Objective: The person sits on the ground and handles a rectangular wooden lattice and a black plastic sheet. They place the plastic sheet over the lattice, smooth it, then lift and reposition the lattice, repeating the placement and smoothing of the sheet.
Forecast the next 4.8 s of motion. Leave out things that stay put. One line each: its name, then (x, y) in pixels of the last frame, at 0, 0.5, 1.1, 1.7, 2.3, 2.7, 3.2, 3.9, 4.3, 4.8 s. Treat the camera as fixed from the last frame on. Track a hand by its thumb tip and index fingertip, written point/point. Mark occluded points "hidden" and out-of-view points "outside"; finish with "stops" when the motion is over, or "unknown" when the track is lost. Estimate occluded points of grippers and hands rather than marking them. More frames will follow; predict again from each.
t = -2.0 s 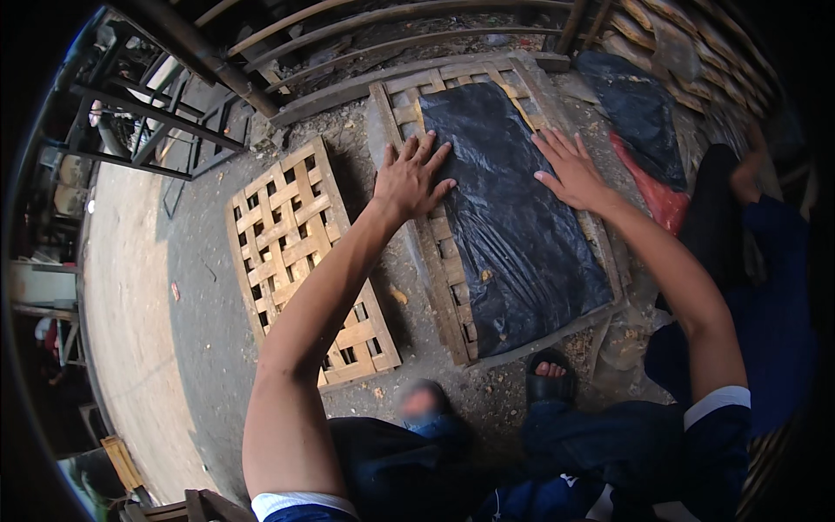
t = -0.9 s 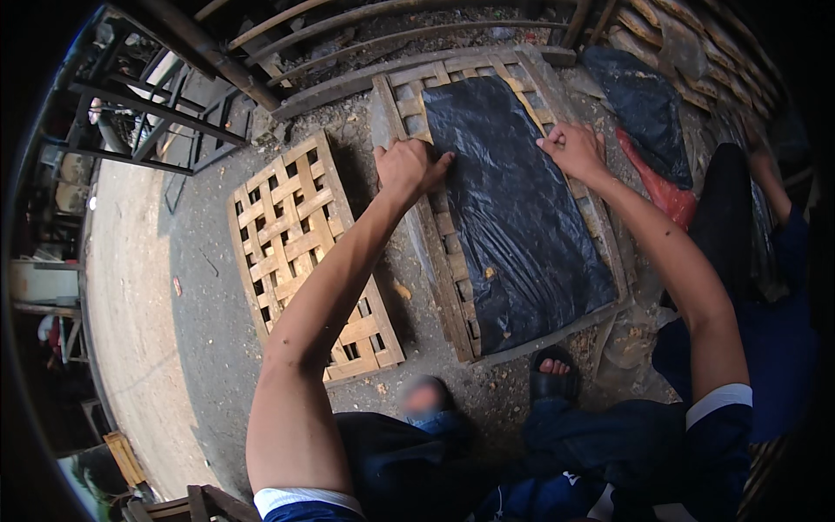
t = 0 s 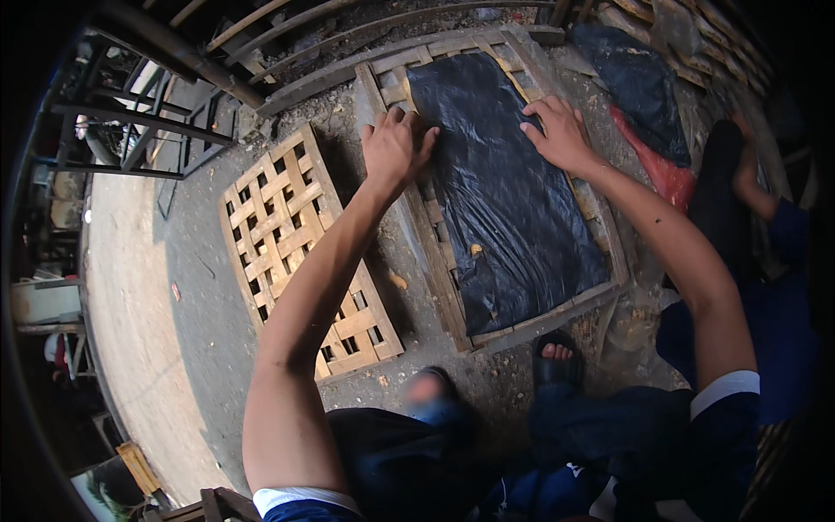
left hand: (435, 133)/(416, 124) (512, 237)/(518, 184) (524, 324)/(544, 276) (526, 325)/(545, 276) (530, 329)/(547, 279) (527, 324)/(546, 278) (527, 317)/(546, 273) (517, 320)/(538, 281) (399, 223)/(404, 185) (426, 252)/(442, 204)
right hand: (526, 127)/(527, 112) (546, 122)/(538, 88) (488, 240)/(451, 213) (457, 220)/(426, 186) (442, 105)/(425, 80) (461, 94)/(451, 63) (549, 136)/(549, 98) (553, 109)/(551, 69) (519, 240)/(495, 196) (524, 239)/(500, 196)

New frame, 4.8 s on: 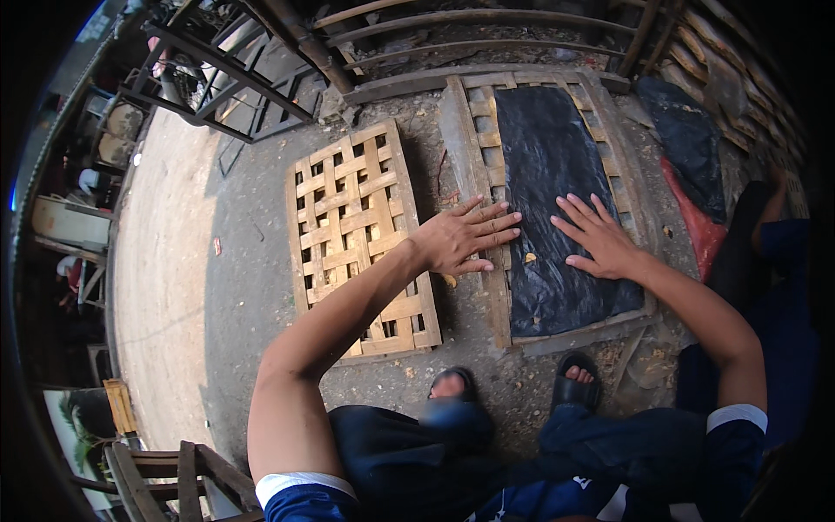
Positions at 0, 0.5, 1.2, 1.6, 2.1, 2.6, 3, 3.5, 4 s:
left hand: (483, 255)/(504, 215) (486, 238)/(505, 199) (493, 203)/(504, 168) (409, 136)/(398, 118) (441, 154)/(437, 128) (525, 227)/(537, 191) unknown
right hand: (569, 262)/(555, 219) (571, 262)/(557, 219) (572, 268)/(557, 224) (565, 269)/(550, 225) (569, 265)/(553, 222) (534, 299)/(513, 259) (622, 212)/(619, 176) (531, 222)/(510, 190) (548, 156)/(543, 124)

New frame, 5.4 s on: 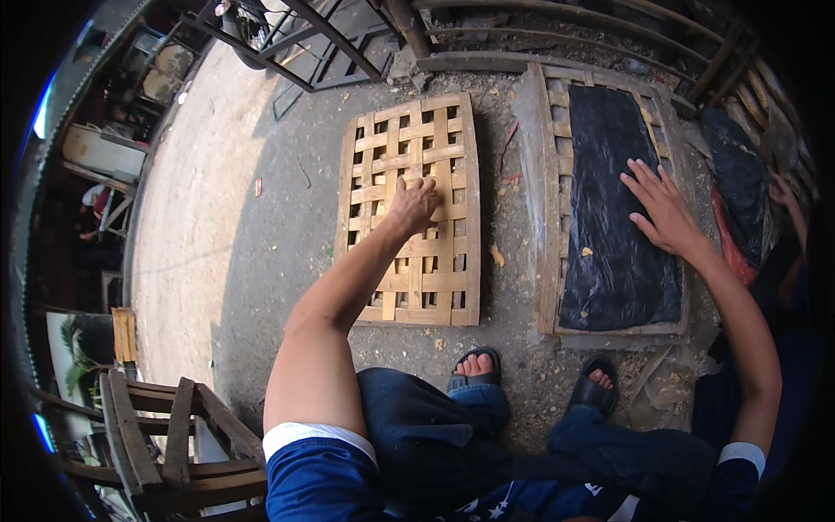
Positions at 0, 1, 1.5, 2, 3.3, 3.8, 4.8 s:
woven wooden lattice panel: (411, 209) (333, 132) (339, 123) (420, 79) (457, 190) (478, 184) (472, 214)
left hand: (432, 220)/(434, 196) (299, 62)/(317, 58) (308, 50)/(328, 47) (353, 14)/(351, 21) (564, 181)/(557, 120) (392, 197)/(385, 179) (399, 180)/(386, 166)

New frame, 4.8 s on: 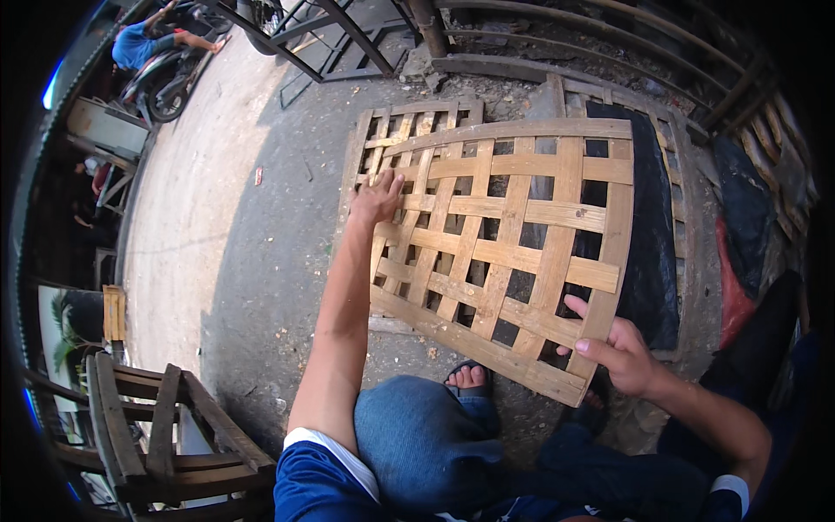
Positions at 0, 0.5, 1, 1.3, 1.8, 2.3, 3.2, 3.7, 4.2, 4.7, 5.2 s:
woven wooden lattice panel: (496, 235) (500, 242) (493, 239) (475, 227) (474, 213) (490, 229) (491, 220) (493, 219) (485, 213) (464, 167) (485, 250)
left hand: (415, 179)/(402, 163) (444, 144)/(437, 123) (412, 204)/(409, 182) (341, 228)/(333, 216) (380, 199)/(376, 210) (472, 263)/(474, 224) (480, 270)/(468, 213) (467, 224)/(468, 208) (299, 164)/(323, 145) (409, 168)/(383, 102) (401, 214)/(391, 199)
right hand: (585, 342)/(576, 303) (587, 341)/(579, 302) (583, 336)/(573, 294) (612, 296)/(583, 273) (606, 271)/(630, 239) (601, 263)/(614, 231) (599, 268)/(609, 240) (596, 271)/(608, 241) (596, 227)/(597, 192) (608, 118)/(572, 126) (616, 197)/(591, 208)

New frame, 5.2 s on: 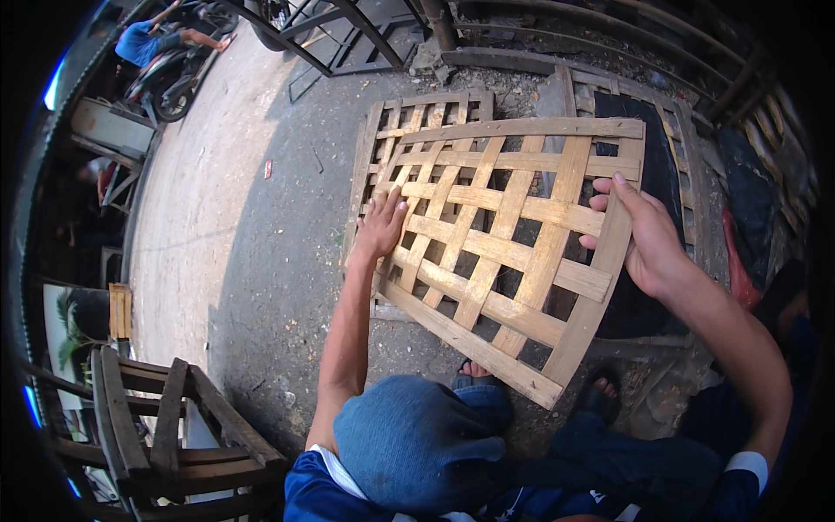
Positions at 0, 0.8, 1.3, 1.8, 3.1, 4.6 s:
woven wooden lattice panel: (493, 232) (488, 238) (500, 228) (499, 226) (498, 227) (498, 216)
left hand: (404, 205)/(394, 192) (404, 185)/(394, 171) (426, 172)/(421, 148) (435, 154)/(426, 132) (525, 218)/(527, 175) (351, 220)/(347, 213)
right hand: (620, 174)/(596, 188) (609, 190)/(589, 195) (617, 185)/(596, 190) (615, 188)/(594, 193) (616, 189)/(594, 197) (601, 191)/(585, 164)

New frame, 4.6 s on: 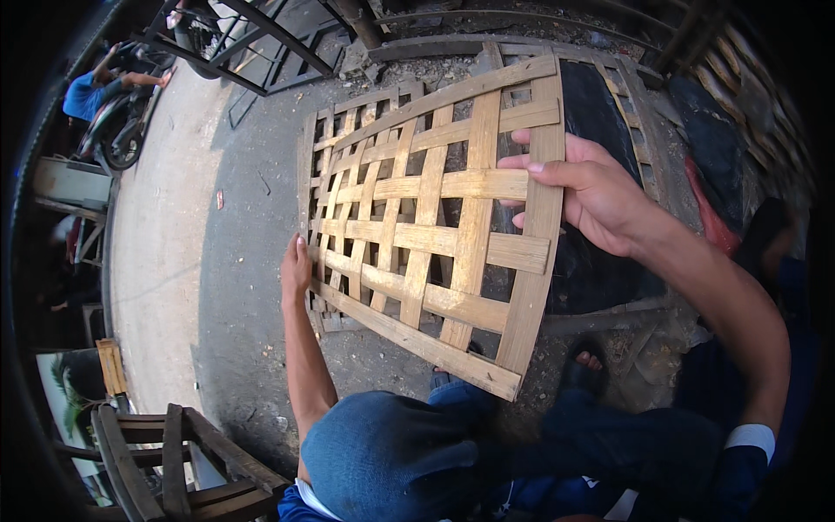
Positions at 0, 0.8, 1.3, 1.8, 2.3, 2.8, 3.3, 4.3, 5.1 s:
woven wooden lattice panel: (424, 211) (382, 220) (401, 249) (404, 238) (399, 241) (414, 239) (437, 241) (420, 281) (442, 269)
left hand: (300, 237)/(297, 231) (193, 255)/(203, 241) (425, 219)/(415, 181) (318, 207)/(316, 199) (449, 227)/(456, 188) (333, 94)/(324, 77) (374, 181)/(375, 154) (321, 192)/(318, 165) (356, 205)/(355, 177)
right hand: (531, 163)/(513, 138) (476, 294)/(451, 293) (517, 304)/(491, 305) (526, 291)/(499, 294) (537, 289)/(495, 274) (526, 305)/(501, 281) (530, 303)/(510, 273) (524, 328)/(497, 276) (524, 338)/(532, 328)

